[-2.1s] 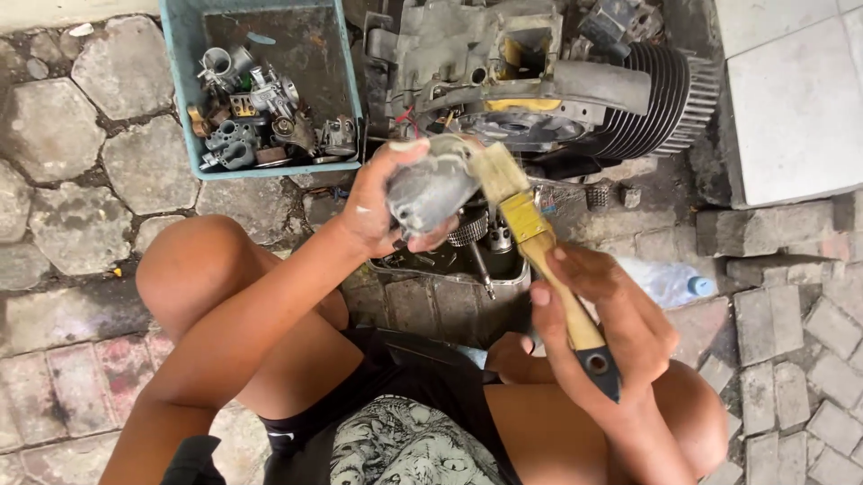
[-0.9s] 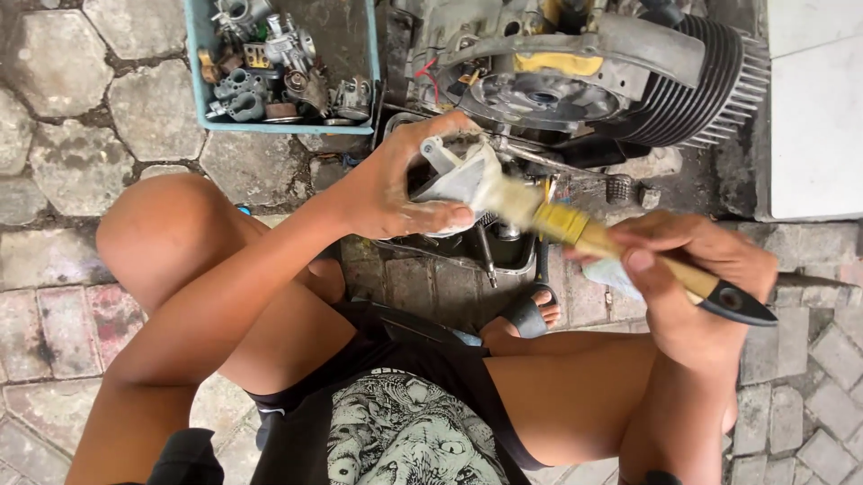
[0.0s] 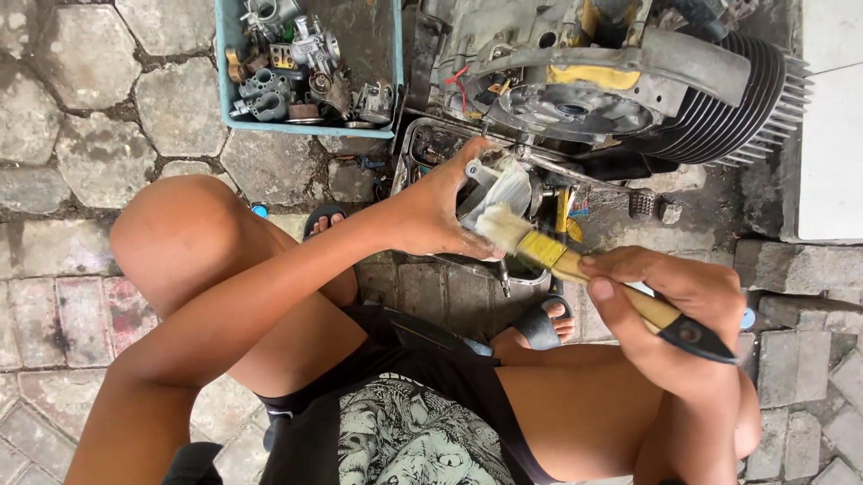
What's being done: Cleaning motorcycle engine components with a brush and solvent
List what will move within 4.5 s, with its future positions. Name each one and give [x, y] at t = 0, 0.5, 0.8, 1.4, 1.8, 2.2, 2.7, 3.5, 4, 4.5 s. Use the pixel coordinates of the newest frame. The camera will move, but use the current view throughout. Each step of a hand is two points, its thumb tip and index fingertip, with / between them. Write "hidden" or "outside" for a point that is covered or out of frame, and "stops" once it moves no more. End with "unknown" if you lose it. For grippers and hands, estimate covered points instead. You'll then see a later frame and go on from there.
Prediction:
gray metal engine cover: [499, 193] [496, 187] [496, 179] [492, 165] [500, 180] [505, 193] [510, 186] [477, 176] [479, 184] [482, 181]
wooden paintbrush with black tip: [600, 280] [562, 290] [578, 275] [611, 242] [600, 268] [594, 264] [642, 269] [604, 280] [591, 295] [579, 303]
left hand: [495, 260]/[492, 137] [491, 255]/[483, 130] [509, 241]/[509, 133] [452, 212]/[483, 119] [445, 186]/[506, 138] [458, 194]/[528, 151] [505, 237]/[511, 153] [468, 127]/[512, 175] [476, 134]/[520, 171] [479, 131]/[521, 162]
right hand: [599, 273]/[603, 287] [567, 283]/[566, 289] [574, 278]/[572, 274] [606, 241]/[609, 241] [584, 268]/[584, 259] [590, 261]/[592, 264] [645, 262]/[639, 259] [593, 284]/[594, 269] [584, 293]/[588, 298] [582, 303]/[579, 312]

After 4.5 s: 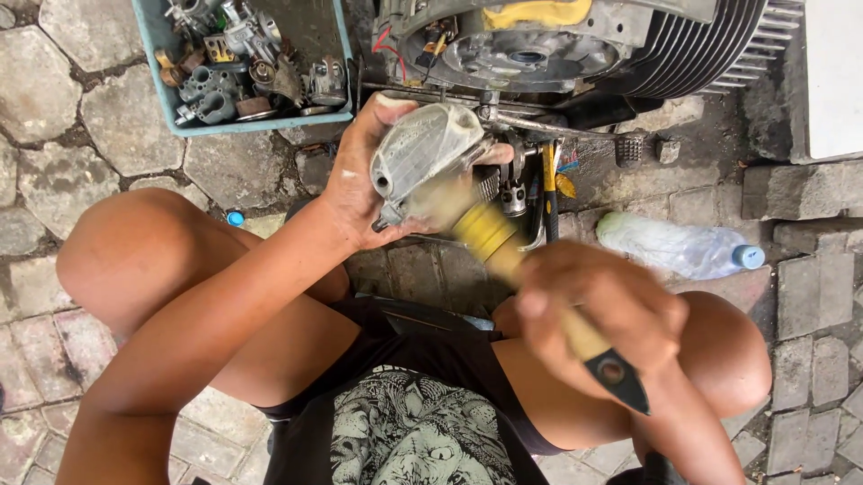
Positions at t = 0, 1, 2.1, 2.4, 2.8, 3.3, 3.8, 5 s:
gray metal engine cover: [423, 159] [427, 153] [443, 127] [434, 114] [434, 106] [436, 128] [451, 144] [448, 133]
wooden paintbrush with black tip: [537, 290] [534, 286] [524, 279] [529, 280] [513, 272] [494, 269] [481, 266] [486, 269]
left hand: [409, 102]/[464, 130] [404, 93]/[481, 122] [371, 87]/[412, 67] [324, 48]/[460, 74] [392, 63]/[425, 48] [387, 84]/[438, 70] [379, 100]/[399, 70] [393, 101]/[447, 89]
right hand: [538, 291]/[539, 298] [512, 294]/[518, 290] [516, 284]/[526, 274] [526, 288]/[535, 286] [503, 282]/[512, 288] [491, 269]/[495, 265] [470, 275]/[480, 269] [481, 292]/[486, 278]

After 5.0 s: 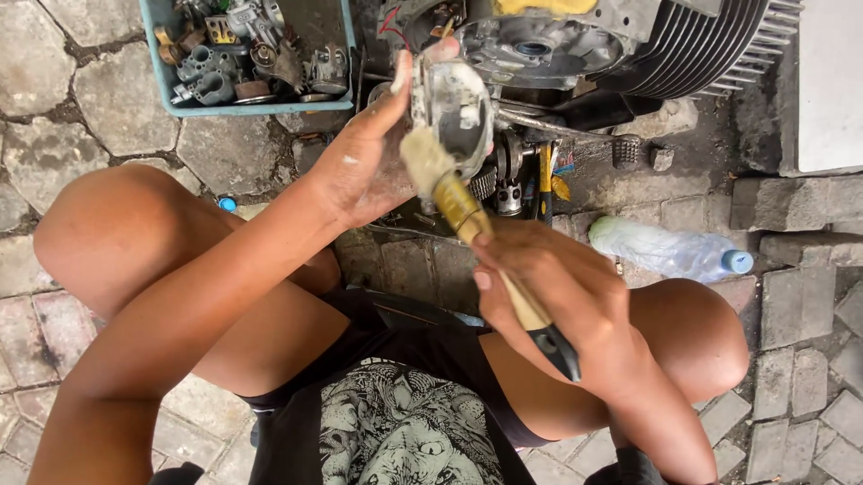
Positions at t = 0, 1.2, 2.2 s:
gray metal engine cover: [453, 119] [434, 181] [420, 190]
wooden paintbrush with black tip: [489, 249] [501, 265] [522, 255]
left hand: [401, 80]/[454, 75] [414, 153]/[440, 162] [417, 158]/[461, 154]
right hand: [483, 273]/[488, 259] [478, 286]/[485, 284] [497, 281]/[508, 284]

